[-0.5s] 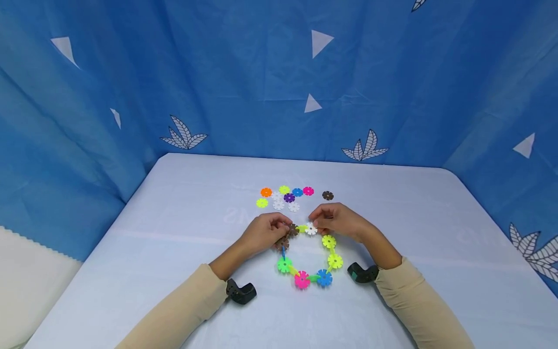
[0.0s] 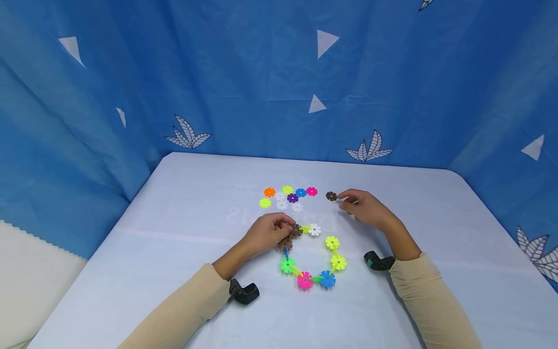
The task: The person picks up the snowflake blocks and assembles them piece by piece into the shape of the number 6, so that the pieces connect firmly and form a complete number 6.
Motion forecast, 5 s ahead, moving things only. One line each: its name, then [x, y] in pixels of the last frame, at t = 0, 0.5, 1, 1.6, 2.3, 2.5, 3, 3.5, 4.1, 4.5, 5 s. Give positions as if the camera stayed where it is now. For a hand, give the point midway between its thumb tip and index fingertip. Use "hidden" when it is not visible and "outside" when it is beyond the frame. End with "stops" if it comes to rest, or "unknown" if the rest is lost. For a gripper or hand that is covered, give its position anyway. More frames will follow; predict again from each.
white snowflake block: [315, 230] [315, 230] [315, 229] [314, 230] [310, 226] [309, 225] [303, 225] [301, 226] [298, 229] stops
brown snowflake block: [331, 196] [332, 200] [331, 204] [325, 217] [320, 225] [319, 225] [314, 226] [310, 225] [306, 229] stops
right hand: [339, 204] [335, 203] [334, 206] [328, 218] [323, 229] [321, 230] [316, 232] [313, 233] [309, 235] stops

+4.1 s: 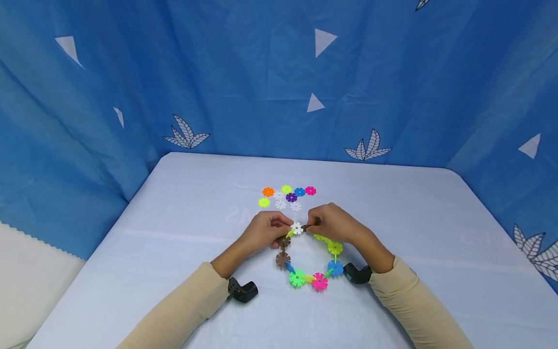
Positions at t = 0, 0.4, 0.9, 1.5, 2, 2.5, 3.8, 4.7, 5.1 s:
white snowflake block: [296, 229] [296, 228] [296, 229] [296, 230] [297, 230] [296, 230] [287, 239] stops
brown snowflake block: [305, 228] [304, 227] [304, 228] [307, 229] [307, 229] [305, 229] [294, 233] hidden hidden
right hand: [308, 234] [307, 235] [307, 236] [319, 232] [319, 229] [316, 228] [304, 225] [308, 210] [306, 217]

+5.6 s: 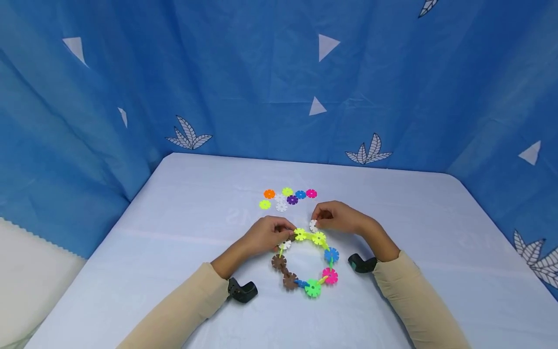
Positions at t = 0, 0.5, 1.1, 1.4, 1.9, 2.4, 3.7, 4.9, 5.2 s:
white snowflake block: [313, 226] [309, 226] [305, 230] [304, 230] [301, 231] [301, 231] [302, 231] [298, 230] [295, 231]
pink snowflake block: [311, 193] [311, 193] [311, 193] [311, 193] [311, 193] [311, 193] [321, 214] [306, 226] [303, 226]
right hand: [315, 226] [312, 230] [307, 234] [306, 235] [303, 235] [312, 220] [322, 216] [304, 225] [302, 226]

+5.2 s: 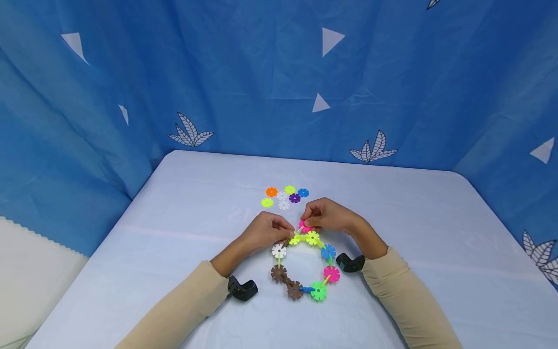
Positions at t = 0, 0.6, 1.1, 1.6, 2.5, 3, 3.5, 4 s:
white snowflake block: [279, 251] [279, 253] [278, 254] [277, 255] [278, 255] [277, 257] [277, 261] [279, 265]
blue snowflake block: [303, 193] [303, 193] [303, 193] [303, 192] [310, 217] [306, 221] [303, 222] [300, 225]
right hand: [304, 225] [301, 222] [307, 211] [303, 191] [310, 218] [305, 223] [303, 225] [300, 227]

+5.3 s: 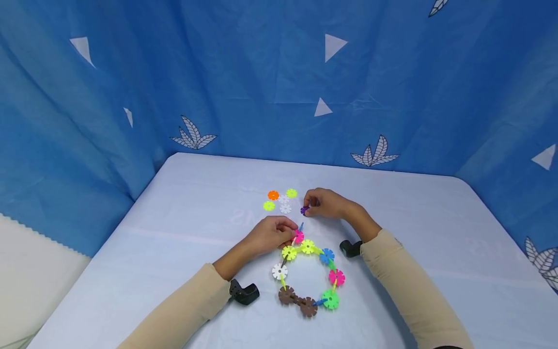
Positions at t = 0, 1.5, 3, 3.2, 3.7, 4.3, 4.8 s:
purple snowflake block: [305, 210] [305, 223] [299, 224] stops
white snowflake block: [285, 207] [285, 207] [285, 207] [285, 207] [287, 208] [306, 217] [307, 221]
right hand: [305, 212] [306, 220] [300, 221] [301, 216] [288, 210] [308, 217] [308, 224]

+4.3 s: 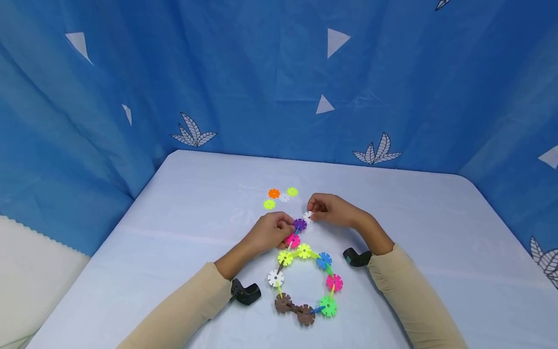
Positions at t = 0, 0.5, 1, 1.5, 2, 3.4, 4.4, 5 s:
neon yellow snowflake block: [292, 192] [292, 192] [292, 192] [292, 192] [292, 192] [316, 219] [313, 222] [312, 221]

